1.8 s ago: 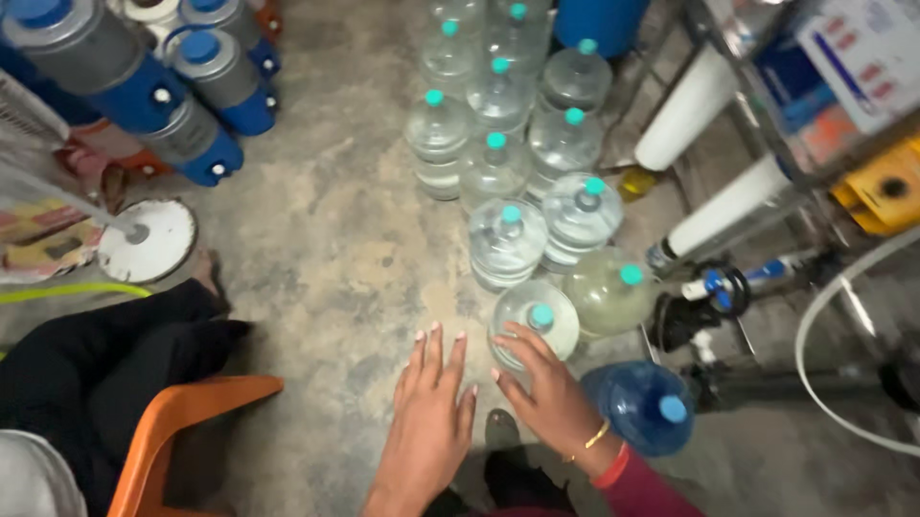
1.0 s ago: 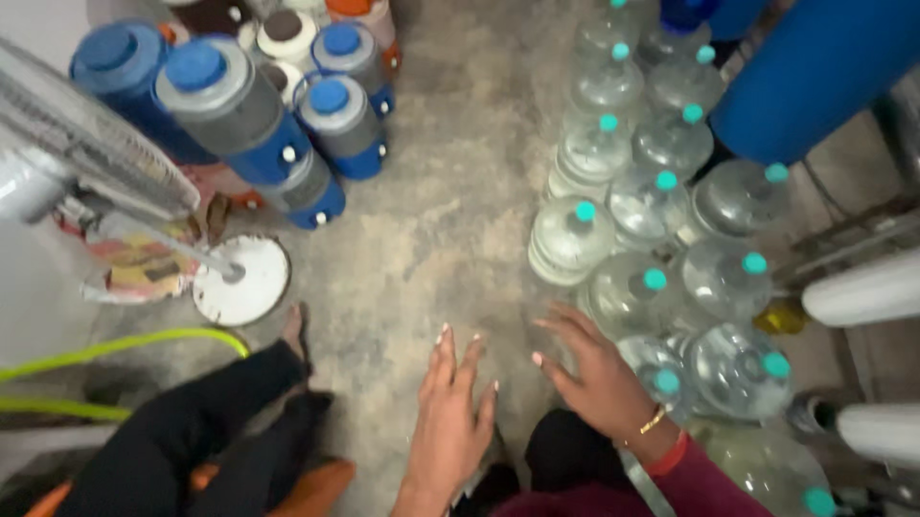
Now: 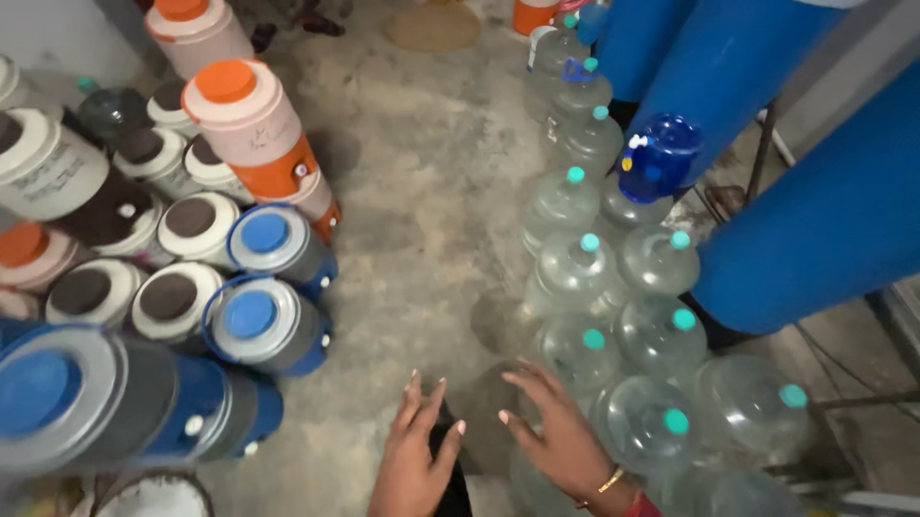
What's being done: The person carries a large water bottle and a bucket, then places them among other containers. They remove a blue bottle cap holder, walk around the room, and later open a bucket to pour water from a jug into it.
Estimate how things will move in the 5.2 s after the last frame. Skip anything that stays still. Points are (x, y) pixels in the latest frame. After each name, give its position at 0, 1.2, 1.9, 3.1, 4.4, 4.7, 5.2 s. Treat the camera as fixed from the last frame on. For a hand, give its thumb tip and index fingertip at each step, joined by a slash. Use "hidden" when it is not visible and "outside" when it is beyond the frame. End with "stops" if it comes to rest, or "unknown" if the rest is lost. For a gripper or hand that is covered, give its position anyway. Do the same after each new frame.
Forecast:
left hand: (459, 426)/(440, 380) (453, 59)/(438, 41) outside outside outside outside outside
right hand: (505, 417)/(508, 374) (473, 46)/(475, 26) outside outside outside outside outside

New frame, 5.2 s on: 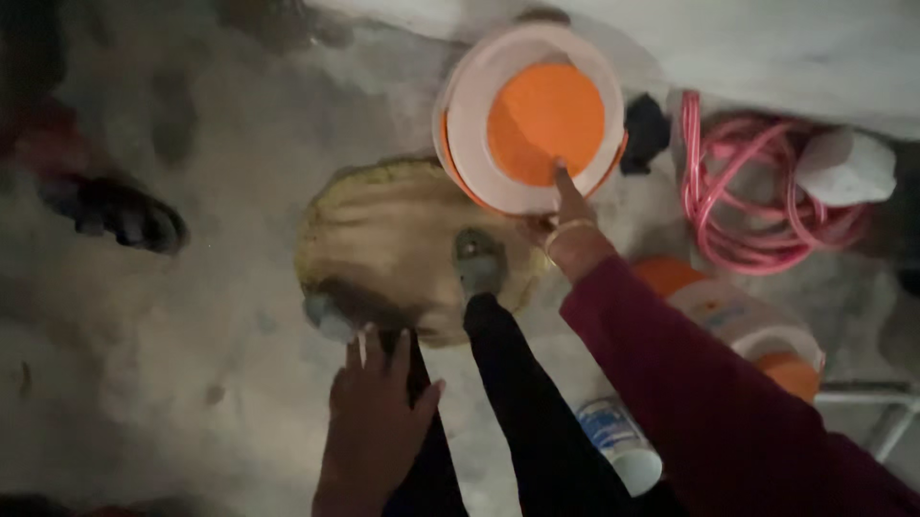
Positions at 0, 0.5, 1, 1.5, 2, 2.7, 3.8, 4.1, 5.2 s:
pink insulated jug with orange lid and flower print: (529, 122) (545, 116) (546, 111) (481, 121) (413, 158) outside outside outside outside
left hand: (438, 383)/(402, 328) (435, 370)/(405, 322) (404, 366)/(375, 319) (373, 379)/(349, 343) (306, 429)/(283, 398) outside outside outside outside
right hand: (563, 151)/(548, 177) (590, 135)/(604, 138) (591, 185)/(612, 175) (475, 193)/(502, 164) (388, 224)/(398, 217) outside outside outside outside

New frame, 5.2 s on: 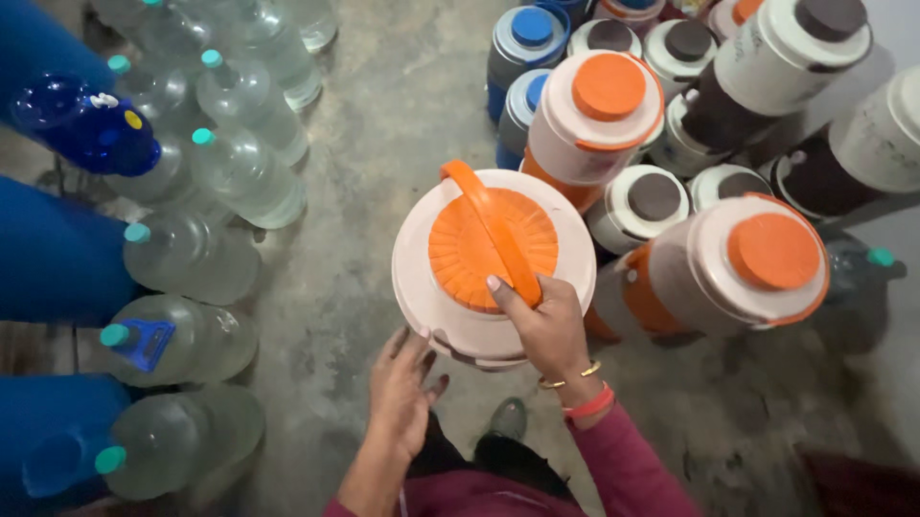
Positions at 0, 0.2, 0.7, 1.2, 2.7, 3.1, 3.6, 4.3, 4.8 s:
pink insulated jug with orange lid and flower print: (493, 266) (482, 222) (442, 122) (440, 39) outside outside outside outside outside
left hand: (421, 335)/(414, 326) (411, 284)/(402, 284) (381, 161)/(377, 176) (411, 84)/(383, 71) outside outside outside outside outside
right hand: (496, 283)/(494, 290) (480, 221)/(483, 231) (433, 106)/(439, 124) (433, 9)/(440, 33) outside outside outside outside (537, 92)/(577, 110)

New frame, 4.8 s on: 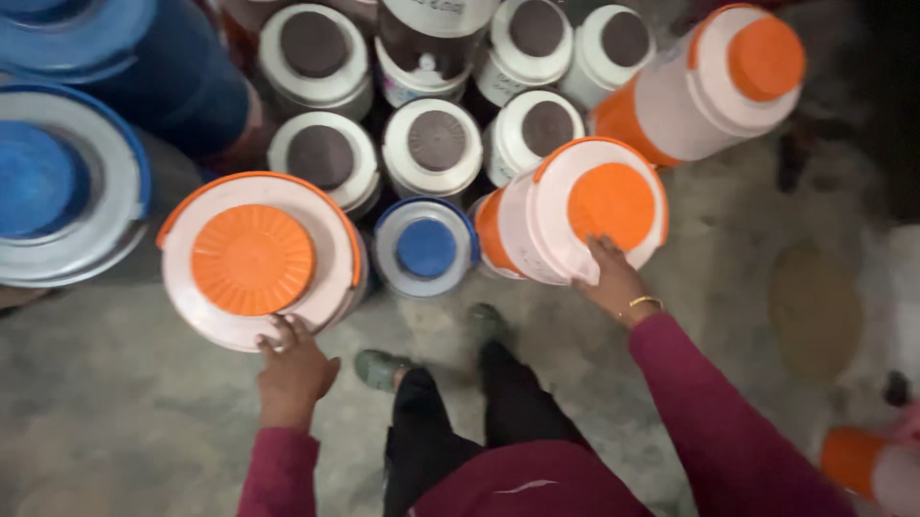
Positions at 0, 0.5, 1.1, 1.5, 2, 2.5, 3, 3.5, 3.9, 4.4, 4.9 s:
pink insulated jug with orange lid and handle: (578, 213) (578, 213) (578, 213) (578, 213) (559, 220) (566, 216) (519, 197) (566, 204) (571, 212) stops
left hand: (341, 361)/(289, 313) (402, 347)/(352, 305) (550, 306)/(530, 262) (554, 305)/(537, 264) (555, 300)/(539, 267) (559, 300)/(539, 270) (548, 310)/(503, 270) (563, 297)/(545, 255) (575, 284)/(563, 242) (604, 287)/(592, 245) (656, 229)/(635, 198)
right hand: (565, 280)/(582, 228) (553, 317)/(549, 295) (574, 310)/(557, 292) (583, 313)/(564, 288) (591, 219)/(617, 165) (603, 216)/(617, 224) (552, 184)/(580, 191) (595, 203)/(607, 213) (588, 216)/(593, 203) (678, 227)/(677, 217) (727, 232)/(723, 226)

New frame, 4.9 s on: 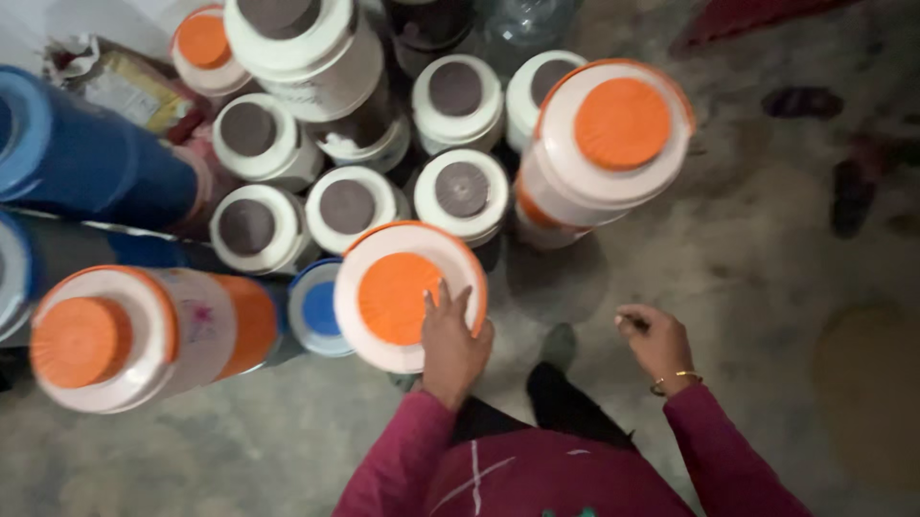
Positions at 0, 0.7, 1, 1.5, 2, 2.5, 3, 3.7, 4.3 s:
pink insulated jug with orange lid and handle: (604, 144) (604, 144) (604, 144) (599, 152) (597, 145) (596, 136) (587, 151) (603, 162) (591, 151)
left hand: (487, 322)/(468, 287) (565, 226)/(541, 192) (589, 222)/(561, 180) (585, 211)/(556, 186) (583, 215)/(556, 179) (596, 187)/(572, 161) (612, 263)/(595, 244) (633, 285)/(602, 275) (639, 404)/(603, 398)
right hand: (619, 320)/(623, 310) (655, 222)/(663, 211) (665, 160)/(681, 136) (623, 139)/(622, 89) (624, 137)/(614, 74) (642, 150)/(671, 139) (620, 137)/(650, 120) (647, 162)/(658, 153) (599, 188)/(611, 176)

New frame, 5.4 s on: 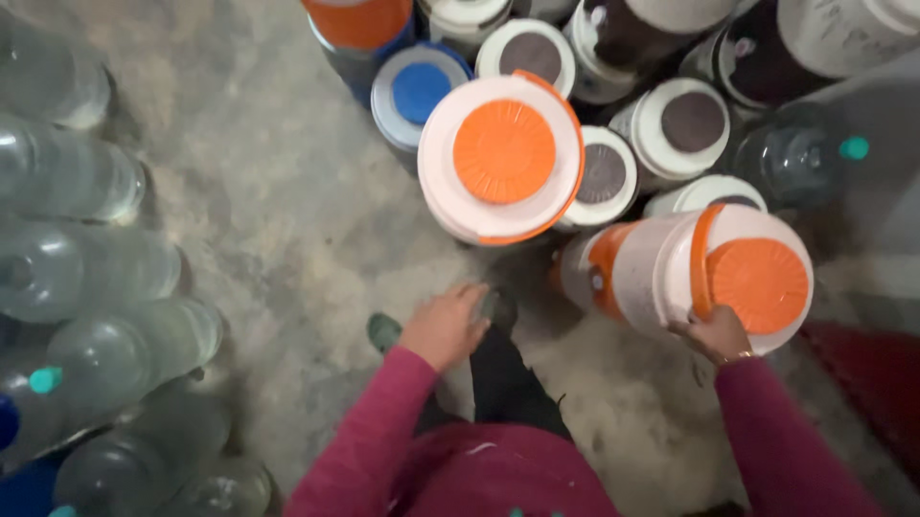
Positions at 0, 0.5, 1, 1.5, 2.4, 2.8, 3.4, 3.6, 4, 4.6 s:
pink insulated jug with orange lid and handle: (707, 276) (586, 328) (392, 349) (267, 240) (219, 36) outside outside outside outside outside
left hand: (481, 328)/(478, 291) (503, 344)/(494, 296) (332, 350)/(289, 321) (250, 268)/(265, 262) (214, 117)/(248, 119) (71, 79)/(123, 107) outside outside outside outside
right hand: (668, 316)/(693, 324) (582, 395)/(596, 392) (416, 402)/(419, 375) (342, 288)/(373, 275) (65, 28)/outside outside outside outside outside outside

